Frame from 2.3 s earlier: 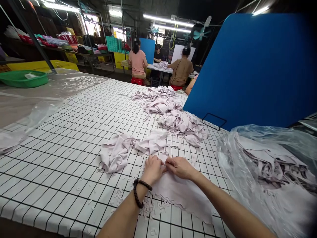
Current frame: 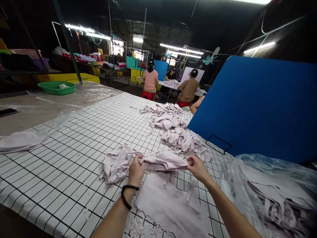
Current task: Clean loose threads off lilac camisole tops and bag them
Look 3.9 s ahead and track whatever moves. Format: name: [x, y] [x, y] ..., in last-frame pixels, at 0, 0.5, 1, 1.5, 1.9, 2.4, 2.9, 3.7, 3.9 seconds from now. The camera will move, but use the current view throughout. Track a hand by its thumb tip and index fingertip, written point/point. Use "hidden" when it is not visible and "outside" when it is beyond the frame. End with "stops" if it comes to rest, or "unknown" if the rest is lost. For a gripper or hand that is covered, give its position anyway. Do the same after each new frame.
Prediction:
lilac camisole top: [165, 161] [165, 154] [166, 153] [167, 154] [165, 152] [168, 143] [171, 140] [202, 129] [200, 133]
left hand: [143, 162]/[142, 158] [143, 140]/[142, 137] [150, 146]/[150, 141] [143, 149]/[145, 142] [159, 135]/[160, 136] [170, 123]/[171, 123] [156, 119]/[156, 118] [175, 114]/[178, 116] [173, 118]/[172, 119]
right hand: [187, 166]/[186, 162] [185, 153]/[185, 158] [182, 155]/[181, 155] [151, 147]/[150, 148] [161, 143]/[165, 139] [171, 151]/[171, 148] [188, 146]/[189, 148] [229, 130]/[231, 128] [235, 135]/[231, 132]

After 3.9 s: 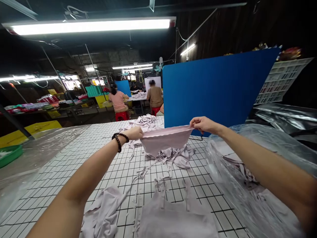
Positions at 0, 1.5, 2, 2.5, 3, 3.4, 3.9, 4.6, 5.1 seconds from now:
lilac camisole top: [166, 141] [175, 120] [173, 124] [173, 131] [175, 129] [179, 207] [181, 230] stops
left hand: [141, 136]/[140, 138] [151, 115]/[149, 111] [148, 118]/[144, 112] [149, 121]/[146, 122] [152, 127]/[150, 127] [149, 208]/[151, 206] outside [202, 231]/[203, 222] [182, 197]/[190, 200]
right hand: [194, 127]/[190, 126] [200, 106]/[198, 101] [196, 113]/[197, 111] [196, 117]/[198, 115] [203, 121]/[201, 120] [219, 223]/[216, 228] outside [191, 178]/[191, 177] [182, 167]/[179, 166]

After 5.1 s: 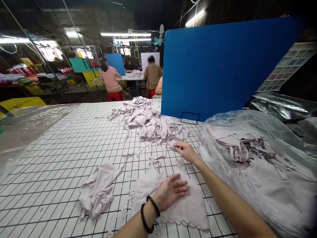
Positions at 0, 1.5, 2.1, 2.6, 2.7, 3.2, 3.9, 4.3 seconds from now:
left hand: [174, 173]/[180, 175] [181, 187]/[177, 183] [181, 187]/[178, 187] [181, 186]/[178, 188] [181, 186]/[178, 188] [181, 185]/[178, 188] [181, 188]/[176, 183] [181, 187]/[180, 185]
right hand: [176, 148]/[173, 147] [182, 180]/[181, 183] [180, 184]/[180, 187] [180, 179]/[180, 184] [180, 182]/[180, 186] [180, 183]/[180, 187] [186, 164]/[181, 163] [180, 158]/[177, 153]

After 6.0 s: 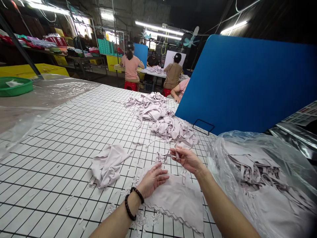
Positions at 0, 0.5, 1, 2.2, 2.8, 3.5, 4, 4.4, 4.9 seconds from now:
lilac camisole top: [173, 198] [168, 196] [172, 198] [171, 199] [165, 190] stops
lilac camisole top: [107, 165] [107, 165] [107, 165] [107, 165] [111, 163] [120, 164] [123, 161] [120, 160] [122, 156]
left hand: [162, 168]/[162, 164] [165, 170]/[166, 174] [166, 178]/[162, 186] [160, 177]/[159, 178] [100, 164]/[92, 157] [101, 166]/[99, 169] [100, 162]/[98, 168] [100, 161]/[97, 165] [93, 161]/[92, 160]
right hand: [177, 150]/[176, 148] [165, 160]/[166, 159] [164, 178]/[163, 179] [164, 176]/[163, 178] [106, 181]/[112, 176] [136, 157]/[136, 158] [137, 153]/[138, 151] [127, 165]/[130, 162] [142, 145]/[145, 144]

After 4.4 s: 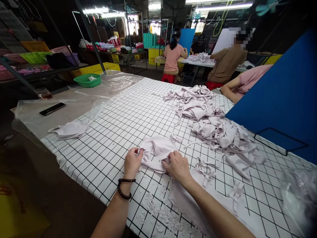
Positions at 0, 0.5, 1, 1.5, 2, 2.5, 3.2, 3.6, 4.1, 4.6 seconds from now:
lilac camisole top: [158, 153] [161, 150] [165, 148] [166, 153] [167, 154] [190, 127] [229, 137] [237, 140] [263, 135] [253, 138]
left hand: [142, 150]/[140, 152] [137, 147]/[136, 146] [143, 136]/[143, 133] [143, 149]/[147, 147] [151, 138]/[148, 132] [174, 144]/[172, 144] [188, 118]/[192, 103] [192, 116]/[197, 106] [218, 110]/[223, 106] [214, 109]/[216, 109]
right hand: [165, 160]/[168, 159] [186, 146]/[188, 145] [192, 147]/[192, 143] [193, 156]/[193, 152] [153, 137]/[152, 138] [210, 103]/[211, 104] [300, 140]/[304, 138] outside outside outside

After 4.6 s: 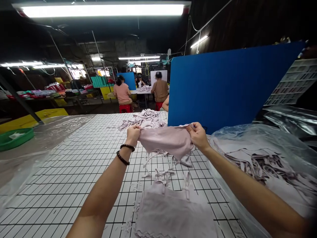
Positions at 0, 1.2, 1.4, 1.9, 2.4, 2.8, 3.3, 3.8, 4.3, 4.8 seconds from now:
lilac camisole top: [165, 141] [156, 151] [158, 156] [161, 148] [160, 149] [163, 154] [165, 156] [170, 154] [176, 129] [176, 176]
left hand: [141, 130]/[143, 130] [168, 139]/[162, 143] [167, 140]/[161, 144] [145, 153]/[148, 143] [139, 145]/[143, 142] [144, 150]/[146, 150] [146, 158]/[148, 156] [147, 144]/[146, 150] [156, 112]/[155, 114] [153, 167]/[150, 171]
right hand: [187, 126]/[189, 127] [169, 144]/[168, 132] [164, 145]/[163, 141] [188, 133]/[190, 136] [190, 136]/[184, 133] [191, 143]/[192, 142] [192, 139]/[192, 139] [195, 136]/[193, 135] [200, 123]/[201, 120] [205, 180]/[199, 175]

